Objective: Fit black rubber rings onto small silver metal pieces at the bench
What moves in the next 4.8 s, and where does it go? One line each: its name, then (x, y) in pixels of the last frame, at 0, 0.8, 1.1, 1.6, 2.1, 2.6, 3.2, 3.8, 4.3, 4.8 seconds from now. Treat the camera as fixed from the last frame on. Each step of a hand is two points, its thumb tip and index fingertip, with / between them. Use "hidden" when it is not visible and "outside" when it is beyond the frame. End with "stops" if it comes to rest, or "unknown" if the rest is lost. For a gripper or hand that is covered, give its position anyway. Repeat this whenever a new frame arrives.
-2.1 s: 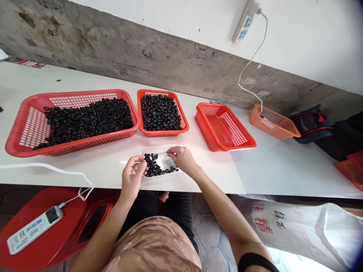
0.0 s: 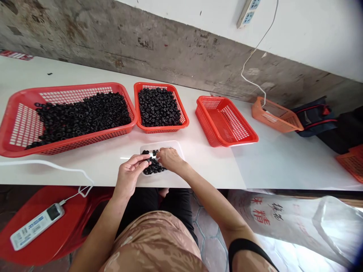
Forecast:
black rubber ring assembly: (150, 160) (148, 160) (152, 160) (155, 160) (157, 167) (148, 165) (148, 163) (156, 160) stops
left hand: (150, 162)/(149, 156) (149, 161)/(148, 156) (153, 162)/(153, 155) (157, 162)/(156, 153) (157, 171)/(158, 157) (146, 165)/(146, 163) (148, 162)/(149, 162) (157, 160)/(159, 159) (160, 160)/(163, 159) (159, 161)/(161, 162)
right hand: (160, 158)/(158, 158) (161, 158)/(160, 158) (163, 155)/(162, 161) (162, 157)/(163, 161) (157, 169)/(161, 170) (165, 150)/(164, 150) (155, 155)/(153, 153) (162, 160)/(152, 156) (164, 160)/(157, 158) (161, 161)/(154, 158)

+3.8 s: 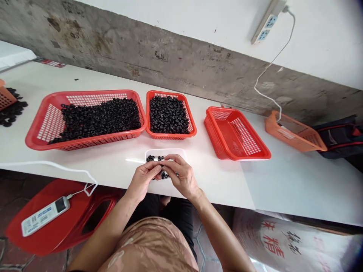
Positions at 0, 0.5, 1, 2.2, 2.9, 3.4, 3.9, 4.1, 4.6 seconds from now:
black rubber ring assembly: (161, 166) (165, 166) (163, 167) (160, 172) (161, 171) (161, 169) (161, 170) (162, 171) (164, 173)
left hand: (162, 166)/(164, 166) (165, 167)/(168, 166) (164, 168)/(166, 169) (160, 173)/(159, 159) (159, 173)/(161, 159) (162, 170)/(156, 159) (161, 170)/(163, 172) (162, 172)/(164, 173) (164, 174)/(165, 177)
right hand: (166, 167)/(158, 162) (169, 167)/(162, 164) (166, 168)/(159, 164) (165, 169)/(163, 169) (164, 170)/(164, 170) (161, 171)/(159, 165) (162, 174)/(157, 164) (166, 171)/(157, 169) (167, 173)/(159, 172)

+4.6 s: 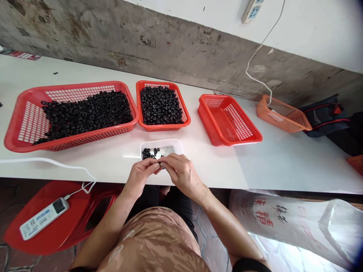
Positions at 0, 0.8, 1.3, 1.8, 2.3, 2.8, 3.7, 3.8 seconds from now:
black rubber ring assembly: (160, 164) (159, 165) (160, 166) (161, 167) (161, 165) (177, 147) hidden hidden
left hand: (160, 164)/(161, 167) (158, 165)/(159, 172) (159, 163)/(163, 169) (164, 170)/(167, 163) (163, 165)/(167, 170) (155, 161)/(156, 158) (152, 159)/(154, 155) (153, 158)/(155, 154)
right hand: (163, 164)/(155, 163) (155, 167)/(157, 162) (158, 169)/(156, 165) (159, 170)/(156, 160) (158, 171)/(156, 160) (174, 149)/(179, 151) (188, 152)/(186, 153) (187, 153)/(185, 154)

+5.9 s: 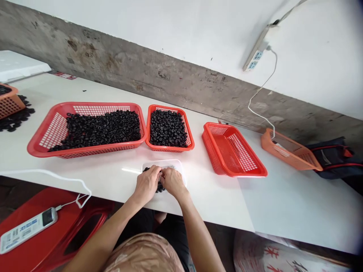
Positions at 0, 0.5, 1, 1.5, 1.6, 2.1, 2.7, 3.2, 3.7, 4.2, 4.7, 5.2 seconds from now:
black rubber ring assembly: hidden (160, 172) (163, 178) (166, 184) (166, 187) (165, 193) (157, 183) (156, 185) (165, 183) (173, 190) (166, 186) (167, 191)
left hand: (158, 173)/(162, 172) (160, 172)/(163, 171) (163, 176)/(164, 174) (165, 183)/(166, 180) (165, 186)/(166, 182) (167, 192)/(166, 190) (156, 183)/(156, 179) (156, 182)/(158, 182) (166, 185)/(167, 186) (174, 188)/(173, 193) (168, 187)/(167, 189) (170, 191)/(168, 192)
right hand: (164, 176)/(162, 176) (168, 172)/(166, 171) (167, 179)/(165, 176) (168, 188)/(169, 175) (169, 188)/(171, 174) (165, 194)/(169, 175) (170, 177)/(168, 177) (164, 176)/(161, 175) (166, 183)/(164, 181) (179, 189)/(173, 186) (198, 188)/(193, 188) (197, 190)/(192, 188)

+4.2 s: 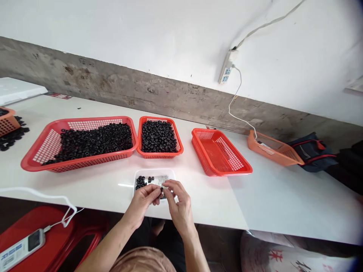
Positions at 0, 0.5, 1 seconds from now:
right hand: (167, 189)/(162, 187) (189, 190)/(186, 191) (188, 192)/(184, 191)

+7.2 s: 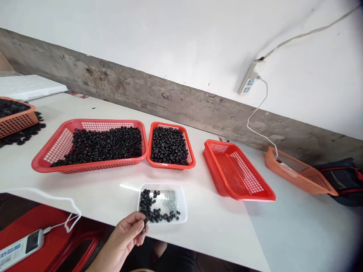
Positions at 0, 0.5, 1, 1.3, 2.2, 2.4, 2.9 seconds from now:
black rubber ring assembly: (145, 224) (138, 221) (150, 174) (162, 155) (180, 148) stops
left hand: (144, 219)/(146, 222) (137, 217)/(139, 220) (151, 171)/(151, 172) (163, 150)/(163, 151) (182, 146)/(183, 149) (183, 144)/(183, 151) (183, 148)/(184, 150)

